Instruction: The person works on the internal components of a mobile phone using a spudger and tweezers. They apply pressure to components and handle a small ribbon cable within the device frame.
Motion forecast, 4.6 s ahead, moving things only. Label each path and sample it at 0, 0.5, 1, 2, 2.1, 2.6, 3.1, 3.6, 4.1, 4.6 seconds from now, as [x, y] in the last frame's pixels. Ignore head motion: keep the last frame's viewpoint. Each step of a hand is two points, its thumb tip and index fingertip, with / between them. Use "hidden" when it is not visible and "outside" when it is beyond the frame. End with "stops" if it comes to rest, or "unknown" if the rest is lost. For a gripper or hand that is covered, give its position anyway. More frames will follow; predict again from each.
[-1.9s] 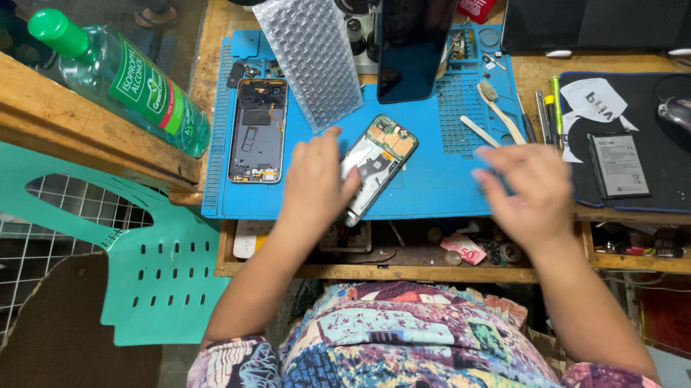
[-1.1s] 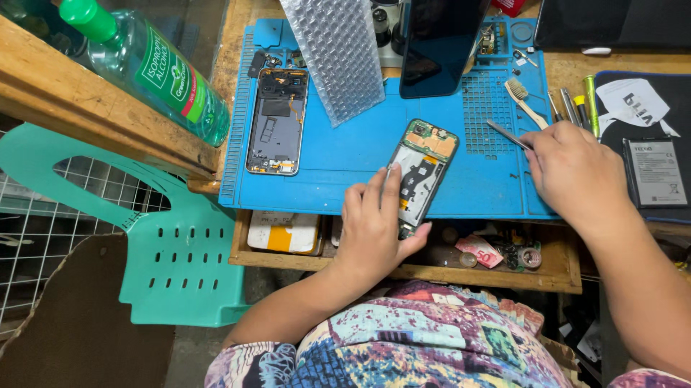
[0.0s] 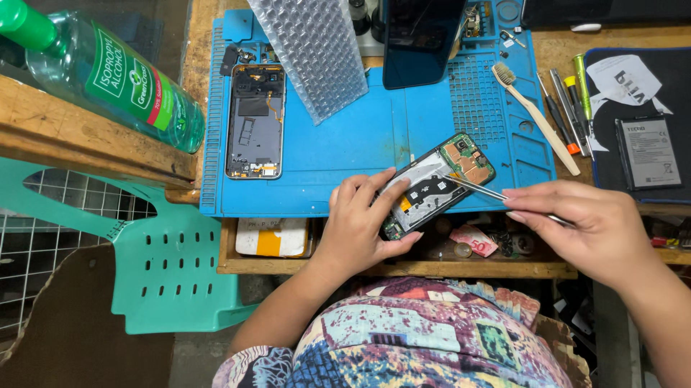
curved-tip metal tweezers: [507, 199] [502, 192] [507, 167] [489, 155] [476, 159] [477, 165] [473, 160] [472, 159] [468, 161] [471, 166]
right hand: [522, 217]/[514, 198] [523, 213]/[506, 191] [523, 178]/[496, 161] [507, 164]/[481, 154] [503, 165]/[481, 152] [517, 179]/[487, 164] [510, 170]/[489, 157] [495, 169]/[478, 153] [499, 170]/[475, 160] [480, 176]/[479, 164]

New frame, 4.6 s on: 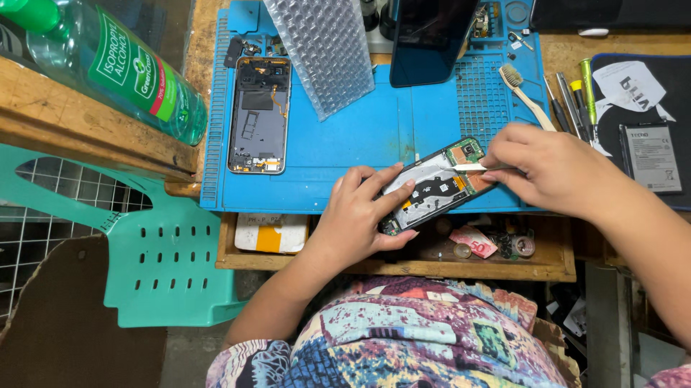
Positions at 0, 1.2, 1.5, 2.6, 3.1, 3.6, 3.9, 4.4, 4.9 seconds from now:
right hand: [487, 176]/[486, 165] [476, 176]/[480, 166] [489, 161]/[473, 152] [483, 156]/[465, 146] [479, 169]/[474, 163] [483, 168]/[475, 164] [484, 168]/[477, 163] [483, 168]/[478, 160] [487, 168]/[482, 158]

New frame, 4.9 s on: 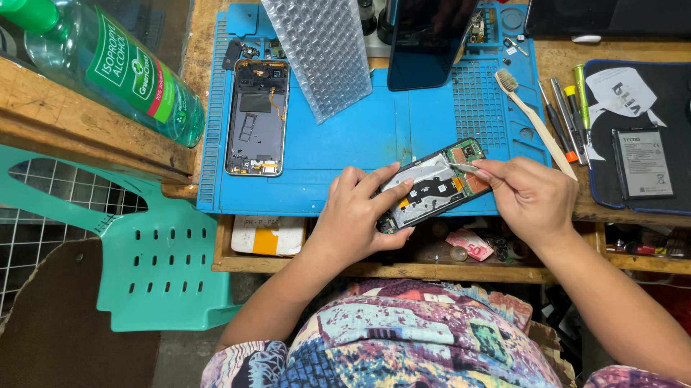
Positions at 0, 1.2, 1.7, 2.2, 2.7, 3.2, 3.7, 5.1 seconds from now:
curved-tip metal tweezers: [469, 168] [489, 200] [469, 209] [453, 227] [449, 230] [451, 230] [489, 223] [450, 228]
left hand: [405, 233]/[409, 185] [410, 232]/[417, 175] [417, 219]/[417, 156] [416, 220]/[419, 216] [408, 211]/[401, 213] [357, 188]/[355, 195] [377, 232]/[362, 239] [455, 238]/[467, 228]
right hand: [484, 170]/[480, 160] [480, 211]/[477, 188] [477, 217]/[463, 207] [465, 239]/[450, 224] [466, 241]/[461, 220] [480, 245]/[469, 225] [502, 235]/[481, 221] [442, 253]/[440, 242]

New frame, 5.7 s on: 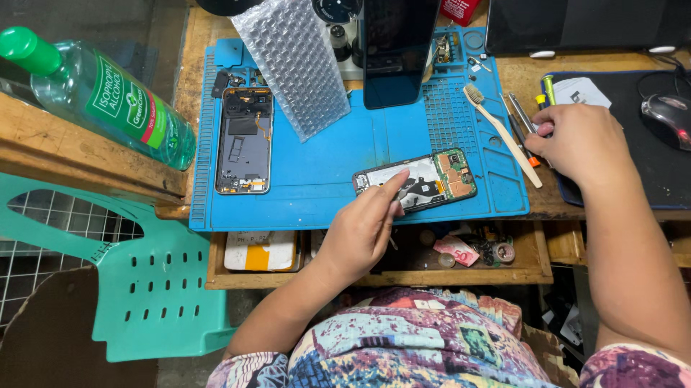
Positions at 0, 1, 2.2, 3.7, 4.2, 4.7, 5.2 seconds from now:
curved-tip metal tweezers: [404, 192] [395, 181] [413, 193] [423, 203] [425, 213] stops
straight metal tweezers: [523, 115] [494, 159] [460, 192] [480, 198] [499, 173] [584, 127] [545, 134]
black screwdriver with yellow cap: [542, 105] [536, 123] stops
left hand: [393, 206]/[405, 169] [384, 200]/[398, 168] [395, 211]/[403, 188] [406, 222]/[408, 201] [407, 230]/[412, 212] [414, 220]/[430, 221] [412, 218]/[423, 217]
right hand: [536, 137]/[540, 122] [500, 177]/[488, 159] [457, 195]/[444, 177] [473, 201]/[462, 188] [497, 168]/[505, 166] [586, 144]/[583, 116] [546, 142]/[543, 130]

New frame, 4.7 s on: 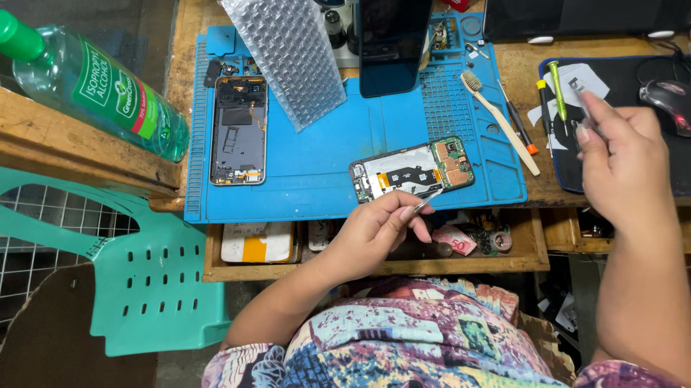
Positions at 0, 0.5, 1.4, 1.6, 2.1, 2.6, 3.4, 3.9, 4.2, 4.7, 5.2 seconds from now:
curved-tip metal tweezers: [421, 204] [417, 204] [420, 219] [421, 220] [414, 247] [415, 252] [430, 228] [429, 227] [433, 226] [438, 226] [442, 228]
straight metal tweezers: [584, 111] [544, 120] [529, 128] stops
left hand: [410, 210]/[427, 212] [409, 208]/[419, 207] [416, 224]/[419, 208] [417, 224]/[420, 211] [415, 216]/[434, 228] [419, 216]/[434, 228] [421, 222]/[430, 228] [421, 217]/[429, 228] [425, 221]/[432, 228] [427, 229]/[433, 222] [429, 231]/[436, 226]
right hand: [585, 130]/[583, 100] [544, 129]/[541, 117] [453, 211]/[446, 206] [455, 211]/[449, 210] [446, 210]/[449, 203] [441, 214]/[457, 203] [444, 212]/[453, 208] [464, 201]/[464, 204] [474, 204]/[466, 201] [535, 194]/[530, 211] [469, 222]/[458, 218]

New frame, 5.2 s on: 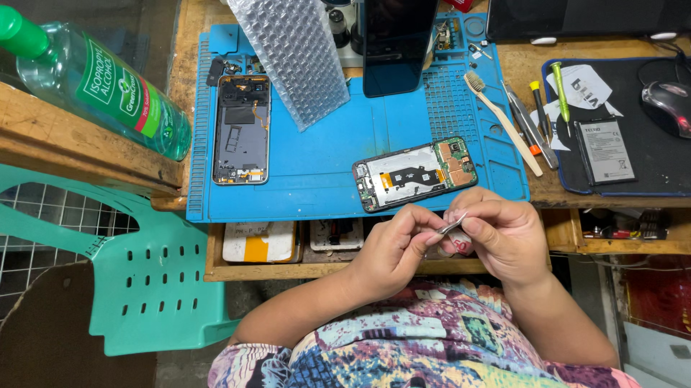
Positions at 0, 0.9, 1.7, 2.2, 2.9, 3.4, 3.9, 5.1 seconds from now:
curved-tip metal tweezers: [445, 230] [441, 226] [453, 259] [473, 185] [453, 165] [460, 162] [461, 164] [458, 175]
left hand: [432, 233]/[440, 227] [432, 239]/[442, 226] [450, 269]/[458, 253] outside outside/[404, 380] [387, 216]/[367, 143] [384, 210]/[371, 146] [384, 209]/[371, 148]
right hand: [472, 223]/[461, 219] [543, 185]/[543, 193] [457, 278]/[451, 233] [476, 196]/[475, 173] [466, 171]/[458, 161] [469, 167]/[467, 159] [475, 180]/[461, 155] [459, 183]/[454, 164]

